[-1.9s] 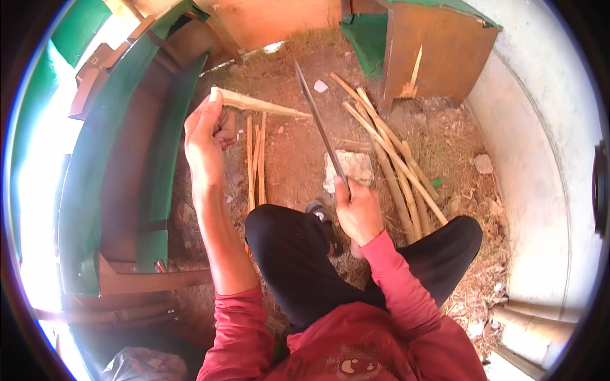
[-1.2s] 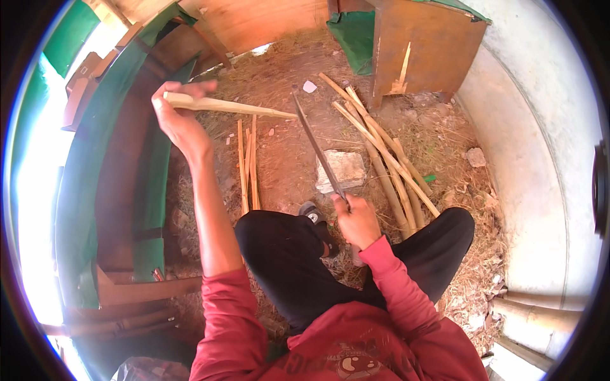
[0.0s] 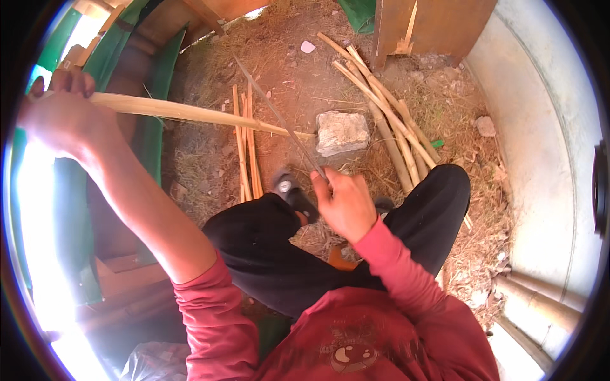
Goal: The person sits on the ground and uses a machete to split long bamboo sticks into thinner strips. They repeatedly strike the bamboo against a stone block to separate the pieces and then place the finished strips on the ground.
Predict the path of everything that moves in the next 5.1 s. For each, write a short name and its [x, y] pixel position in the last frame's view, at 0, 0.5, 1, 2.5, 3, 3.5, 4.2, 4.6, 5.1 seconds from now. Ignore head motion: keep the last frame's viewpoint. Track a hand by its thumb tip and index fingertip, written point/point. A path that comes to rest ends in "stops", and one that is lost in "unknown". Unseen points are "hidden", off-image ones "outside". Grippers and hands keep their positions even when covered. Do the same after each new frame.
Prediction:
machete: [286, 126] [271, 132] [313, 144] [259, 143] [246, 128] [260, 150] [386, 122] [365, 156] [373, 132]
long bamboo strip: [200, 114] [193, 130] [199, 134] hidden [178, 164] [163, 147] [220, 97] [277, 96] [285, 80]
right hand: [319, 172]/[323, 177] [297, 162]/[303, 170] [327, 168]/[330, 179] [284, 204]/[284, 184] [279, 199]/[278, 189] [299, 190]/[304, 194] [392, 172]/[383, 175] [367, 200]/[376, 180] [373, 179]/[383, 163]

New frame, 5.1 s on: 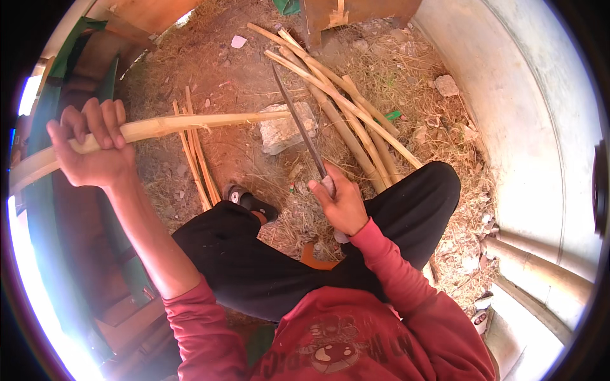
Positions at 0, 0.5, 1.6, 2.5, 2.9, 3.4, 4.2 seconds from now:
machete: [303, 131] [277, 141] [273, 146] [282, 110] [264, 118] [313, 128] [306, 132]
long bamboo strip: [167, 125] [166, 122] [148, 127] [157, 115] [158, 117] [156, 117] [180, 129]
left hand: [48, 130]/[77, 145] [72, 105]/[82, 129] [68, 94]/[74, 120] [77, 84]/[80, 108] [81, 86]/[84, 114] [75, 88]/[80, 117] [65, 100]/[68, 125]
right hand: [313, 186]/[323, 163] [297, 178]/[301, 170] [296, 172]/[302, 175] [306, 168]/[315, 176] [296, 158]/[311, 169] [329, 163]/[338, 180] [321, 169]/[327, 180]

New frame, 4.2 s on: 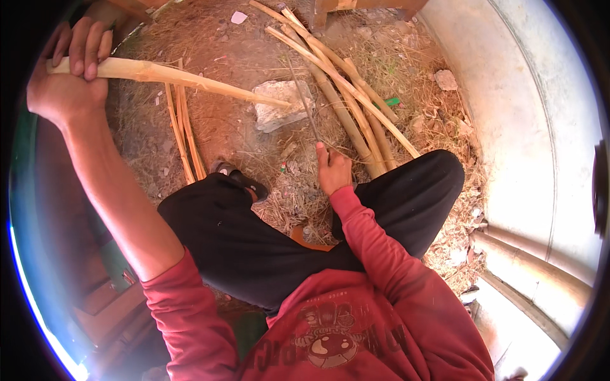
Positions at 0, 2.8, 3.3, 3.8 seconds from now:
machete: [306, 107] [306, 119] [307, 119] [297, 117]

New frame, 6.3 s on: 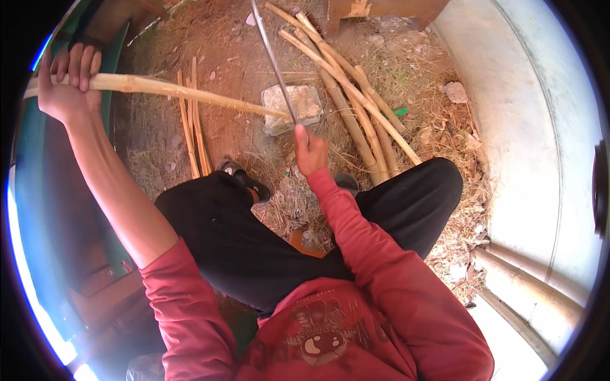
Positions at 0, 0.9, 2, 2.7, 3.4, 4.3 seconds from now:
machete: [279, 76] [295, 130] [300, 133] [309, 132] [308, 127] outside
long bamboo strip: [172, 90] [172, 93] [349, 68] stops
long bamboo strip: [189, 143] [189, 143] [189, 143] [189, 143] [183, 160] [230, 65]
right hand: [295, 132]/[298, 137] [308, 157]/[320, 172] [310, 163]/[312, 181] [323, 159]/[323, 181] [325, 159]/[328, 179] [275, 35]/[281, 43]

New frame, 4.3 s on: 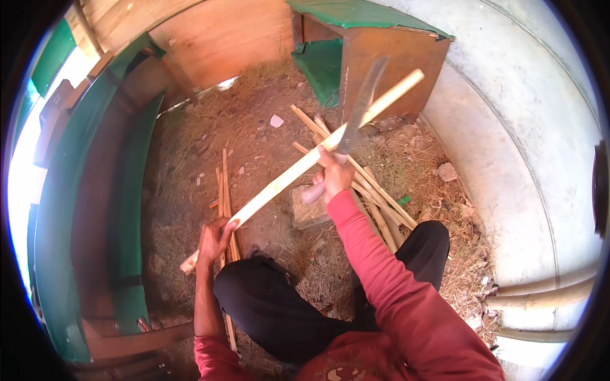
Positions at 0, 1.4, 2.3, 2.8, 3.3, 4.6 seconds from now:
machete: [355, 122] [332, 203] [321, 173] [321, 203] [353, 170] [325, 167]
long bamboo strip: [295, 171] [257, 152] [250, 148] [261, 145] [255, 147] [249, 143]
left hand: [234, 223]/[229, 228] [152, 62]/[177, 87] [177, 43]/[194, 69] [186, 45]/[202, 67] [193, 21]/[210, 61] [169, 55]/[183, 64]
right hand: [320, 150]/[323, 155] [338, 248]/[345, 250] [326, 244]/[337, 249] [332, 248]/[339, 256] [327, 238]/[332, 237] [325, 245]/[329, 246]

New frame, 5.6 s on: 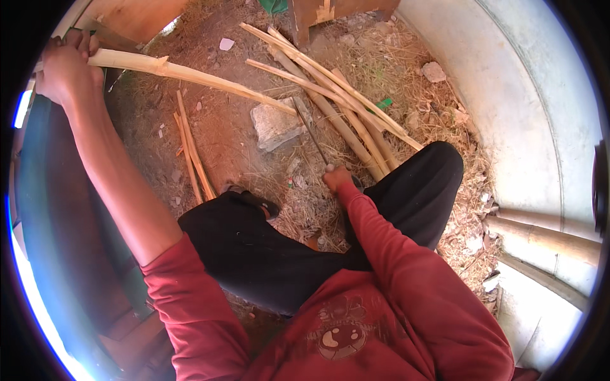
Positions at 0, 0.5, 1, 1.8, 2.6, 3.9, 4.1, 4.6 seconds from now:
machete: [313, 138] [296, 92] [297, 85] [309, 165] [304, 142] [237, 118] [203, 127] [216, 65]
long bamboo strip: [162, 68] [153, 84] [148, 86] [153, 88] [148, 84] [108, 110] [83, 125] [82, 129]
right hand: [323, 175]/[333, 177] [303, 166]/[307, 166] [300, 161]/[307, 160] [316, 190]/[322, 188] [318, 181]/[326, 182] [293, 188]/[304, 201] [276, 193]/[288, 208] [281, 192]/[285, 204]

